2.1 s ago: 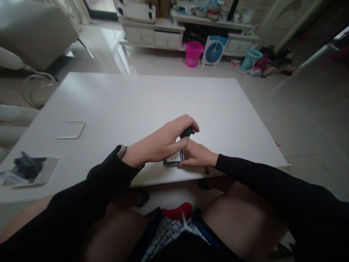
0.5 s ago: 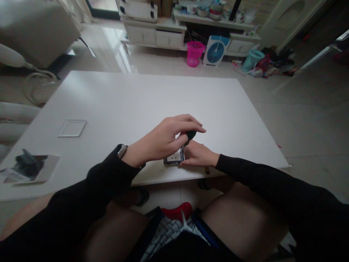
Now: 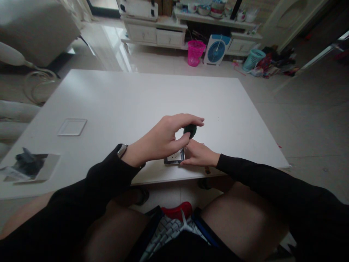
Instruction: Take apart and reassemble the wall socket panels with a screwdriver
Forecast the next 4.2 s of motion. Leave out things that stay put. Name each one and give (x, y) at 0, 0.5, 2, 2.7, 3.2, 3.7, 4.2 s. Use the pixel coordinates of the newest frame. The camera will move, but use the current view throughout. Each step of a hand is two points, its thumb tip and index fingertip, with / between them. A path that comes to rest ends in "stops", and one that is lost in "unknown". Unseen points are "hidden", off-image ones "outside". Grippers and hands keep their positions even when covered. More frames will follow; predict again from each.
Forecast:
left hand: (190, 135)/(207, 128) (191, 138)/(210, 131) (194, 136)/(200, 129) (191, 136)/(202, 136) (195, 135)/(202, 123) (196, 138)/(207, 130) (194, 140)/(207, 132)

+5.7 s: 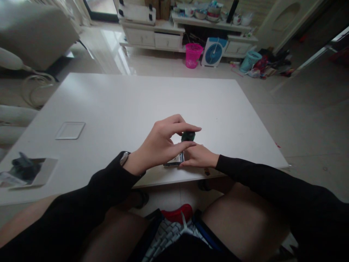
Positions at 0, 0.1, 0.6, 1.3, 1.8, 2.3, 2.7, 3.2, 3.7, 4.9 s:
green-handled screwdriver: (188, 138) (187, 140) (188, 139) (183, 138) (150, 123) (155, 126) (154, 127) (150, 125) (152, 121) (153, 123)
small metal screw: hidden hidden hidden hidden hidden (189, 141) (188, 136) (186, 139) (189, 133) (190, 136)
left hand: (195, 143)/(201, 132) (192, 144)/(202, 136) (192, 143)/(204, 134) (186, 140)/(195, 129) (152, 122)/(143, 107) (154, 124)/(145, 111) (153, 124)/(143, 112) (147, 121)/(134, 109) (143, 117)/(128, 108) (144, 120)/(130, 111)
right hand: (179, 167)/(176, 147) (179, 167)/(176, 146) (179, 166)/(175, 147) (180, 167)/(177, 149) (189, 146)/(187, 136) (191, 141)/(192, 142) (192, 138)/(187, 138) (186, 136)/(191, 135) (189, 134)/(195, 133) (188, 135)/(194, 135)

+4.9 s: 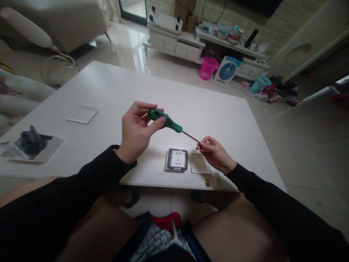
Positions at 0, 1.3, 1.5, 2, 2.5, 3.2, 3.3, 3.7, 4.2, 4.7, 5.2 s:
green-handled screwdriver: (173, 125) (174, 127) (174, 127) (173, 125) (165, 122) (175, 80) (179, 77) (175, 84) (166, 75) (167, 80) (173, 87)
wall socket with dark rim: (177, 159) (177, 159) (177, 159) (177, 159) (178, 160) (177, 127) (177, 122) (176, 118) stops
white square socket cover frame: (200, 163) (200, 163) (200, 163) (200, 163) (200, 163) (200, 163) (200, 163) (199, 163) (201, 156) (204, 129) (204, 129)
small metal screw: (201, 144) (199, 146) (199, 146) (198, 146) (185, 148) (180, 106) (179, 102) (177, 103) (167, 95) (165, 97) (169, 102)
left hand: (166, 121)/(154, 109) (169, 124)/(158, 111) (168, 124)/(158, 111) (168, 123)/(158, 109) (164, 118)/(149, 97) (180, 75)/(169, 46) (184, 75)/(176, 48) (180, 78)/(173, 65) (171, 71)/(164, 58) (173, 75)/(169, 62) (179, 85)/(177, 72)
right hand: (200, 143)/(204, 144) (198, 145)/(202, 144) (199, 144)/(201, 145) (198, 143)/(200, 145) (186, 171)/(185, 153) (181, 136)/(179, 121) (181, 131)/(180, 115) (201, 172)/(195, 151) (202, 169)/(198, 153) (185, 119)/(190, 110) (173, 128)/(177, 114)

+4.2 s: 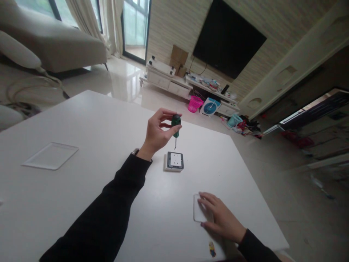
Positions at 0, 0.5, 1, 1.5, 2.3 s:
green-handled screwdriver: (176, 130) (177, 135) (182, 141) stops
white square socket cover frame: (203, 208) (208, 178) stops
small metal screw: (175, 148) (174, 152) (178, 156) (175, 155) (173, 158)
left hand: (182, 127)/(176, 116) (184, 132)/(180, 120) (188, 140)/(186, 128) stops
right hand: (204, 226)/(198, 201) (185, 163)/(189, 153) (171, 172)/(176, 156) stops

